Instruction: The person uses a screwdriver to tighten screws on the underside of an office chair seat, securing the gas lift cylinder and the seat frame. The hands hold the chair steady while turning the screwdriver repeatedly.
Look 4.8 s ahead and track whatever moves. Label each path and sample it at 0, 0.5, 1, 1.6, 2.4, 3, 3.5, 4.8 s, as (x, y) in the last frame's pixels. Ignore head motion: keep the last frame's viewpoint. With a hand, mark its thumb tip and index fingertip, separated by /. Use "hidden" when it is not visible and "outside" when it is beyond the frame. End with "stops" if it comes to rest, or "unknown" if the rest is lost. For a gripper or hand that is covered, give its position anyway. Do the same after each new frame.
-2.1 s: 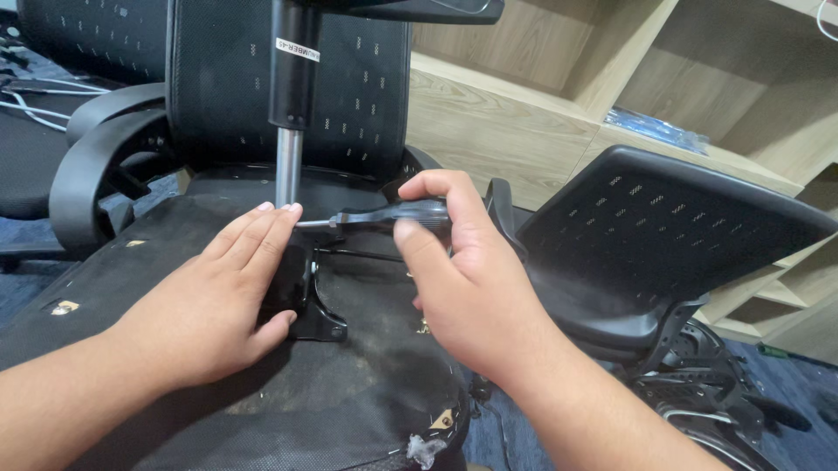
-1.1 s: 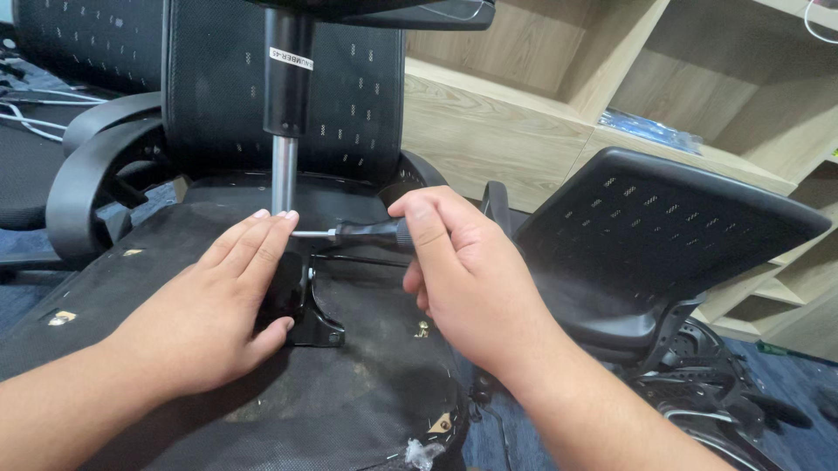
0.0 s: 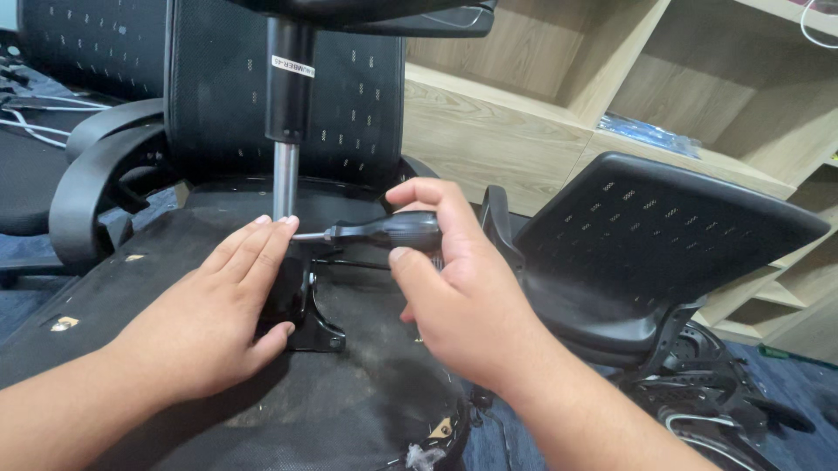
right hand: (403, 255)/(397, 211) (401, 245)/(399, 213) (393, 245)/(389, 215) (402, 258)/(399, 218) (410, 243)/(414, 203) (396, 241)/(402, 214) (423, 214)/(401, 217) (402, 230)/(383, 228)

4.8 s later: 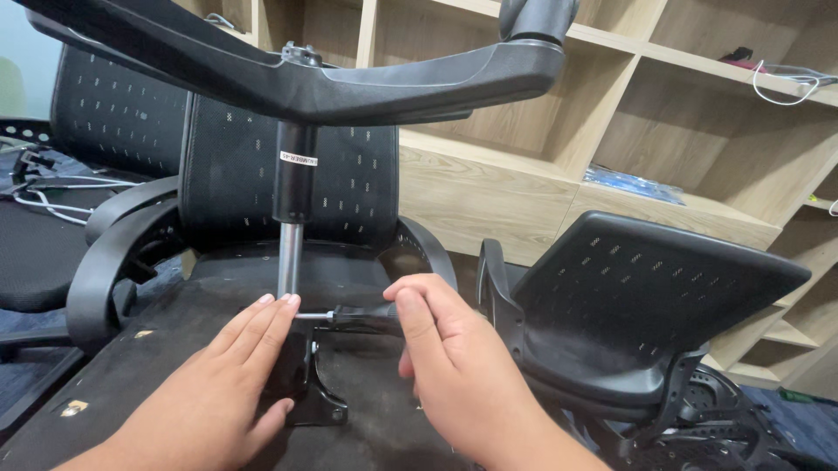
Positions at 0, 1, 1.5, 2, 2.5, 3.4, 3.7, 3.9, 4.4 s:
right hand: (400, 307)/(384, 304) (393, 323)/(391, 284) (395, 322)/(395, 289) (395, 320)/(392, 299) (400, 315)/(386, 305) (398, 306)/(378, 305) (387, 320)/(383, 294) (399, 309)/(387, 299) (397, 316)/(387, 294)

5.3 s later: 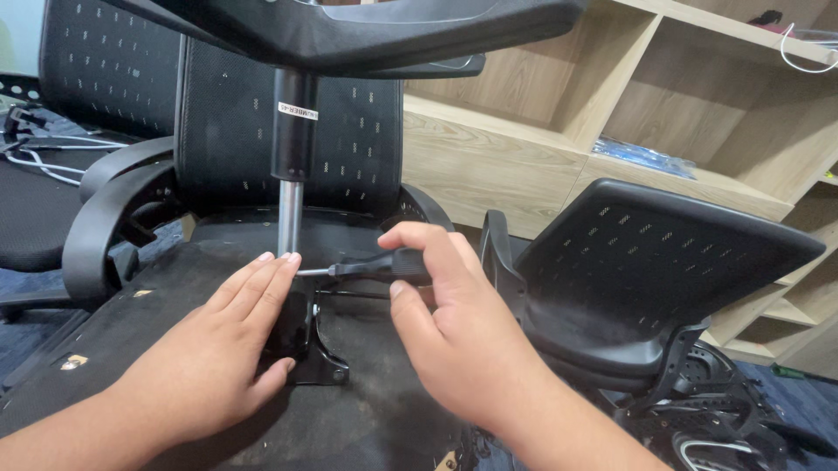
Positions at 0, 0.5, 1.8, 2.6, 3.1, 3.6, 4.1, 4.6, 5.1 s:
right hand: (390, 283)/(382, 236) (391, 283)/(402, 251) (395, 279)/(400, 257) (386, 304)/(381, 250) (407, 261)/(390, 264) (401, 259)/(384, 264) (389, 268)/(377, 260) (398, 285)/(398, 247) (399, 297)/(399, 255)

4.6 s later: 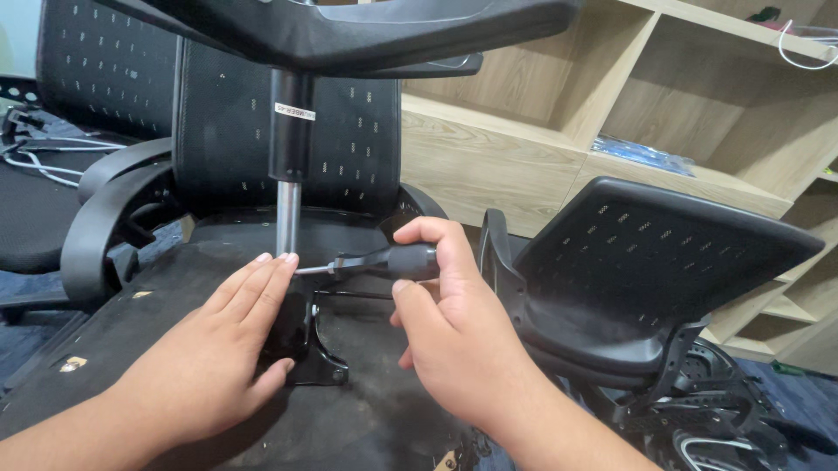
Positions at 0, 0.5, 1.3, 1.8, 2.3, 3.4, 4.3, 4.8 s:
right hand: (398, 284)/(397, 246) (398, 296)/(398, 254) (393, 277)/(392, 245) (399, 285)/(397, 248) (393, 273)/(393, 251) (405, 265)/(397, 255) (398, 270)/(394, 255) (400, 285)/(398, 241)

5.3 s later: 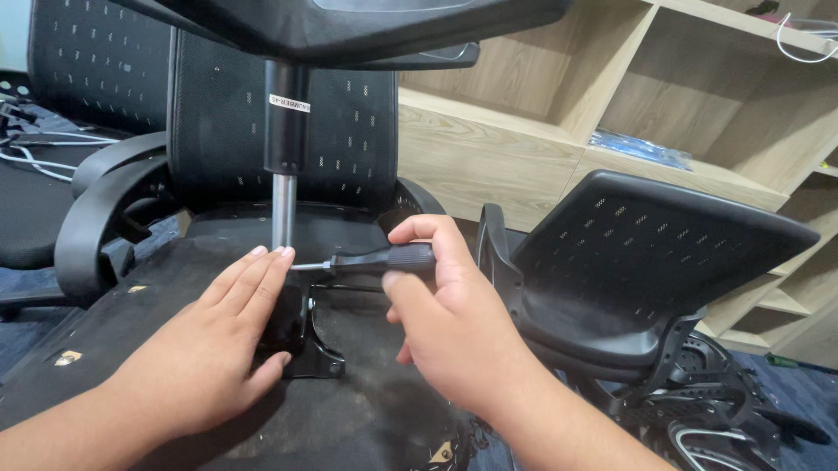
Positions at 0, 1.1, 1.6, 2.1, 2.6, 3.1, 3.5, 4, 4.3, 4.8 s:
black-handled screwdriver: (365, 260) (420, 269) (390, 312) (397, 301) (396, 262) (375, 256) (355, 321) (381, 280) (460, 237) (515, 290)
left hand: (286, 358)/(278, 250) (277, 324)/(246, 246) (285, 327)/(273, 309) (309, 353)/(297, 354) (204, 290)/(202, 307) (257, 276)/(249, 251) (318, 358)/(330, 300) (326, 352)/(331, 279) (353, 454)/(363, 383) outside/(401, 421)
right hand: (395, 284)/(396, 252) (458, 256)/(450, 246) (416, 308)/(418, 298) (418, 299)/(421, 282) (433, 259)/(438, 243) (401, 283)/(418, 243) (331, 349)/(345, 290) (398, 280)/(421, 228) (486, 205)/(512, 153) (528, 254)/(531, 200)

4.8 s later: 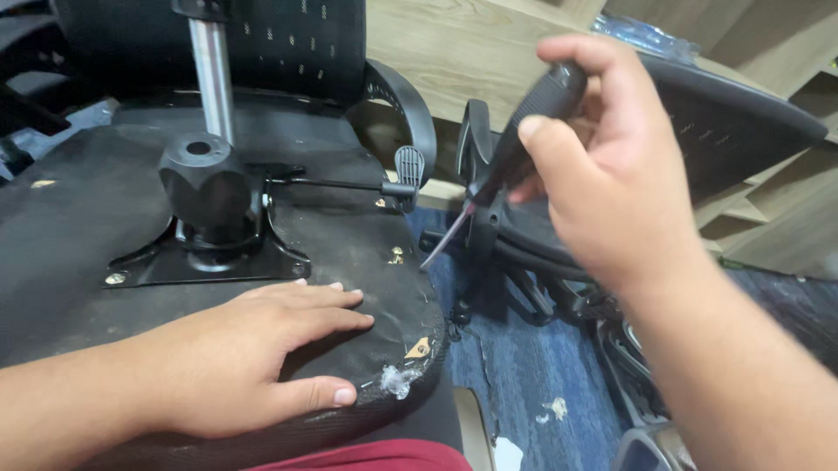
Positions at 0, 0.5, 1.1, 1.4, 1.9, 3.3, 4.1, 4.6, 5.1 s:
black-handled screwdriver: (500, 167) (529, 193) (504, 200) (495, 206) (498, 206) (442, 155) (452, 157) (457, 168) (476, 165)
left hand: (340, 398)/(360, 320) (385, 368)/(388, 298) (398, 290)/(394, 239) stops
right hand: (522, 118)/(535, 37) (576, 168)/(623, 98) (533, 195)/(565, 137) (523, 188)/(559, 145) (528, 182)/(565, 146) (441, 100)/(461, 45) (452, 85)/(457, 57) (462, 116)/(481, 70) (475, 125)/(518, 64)

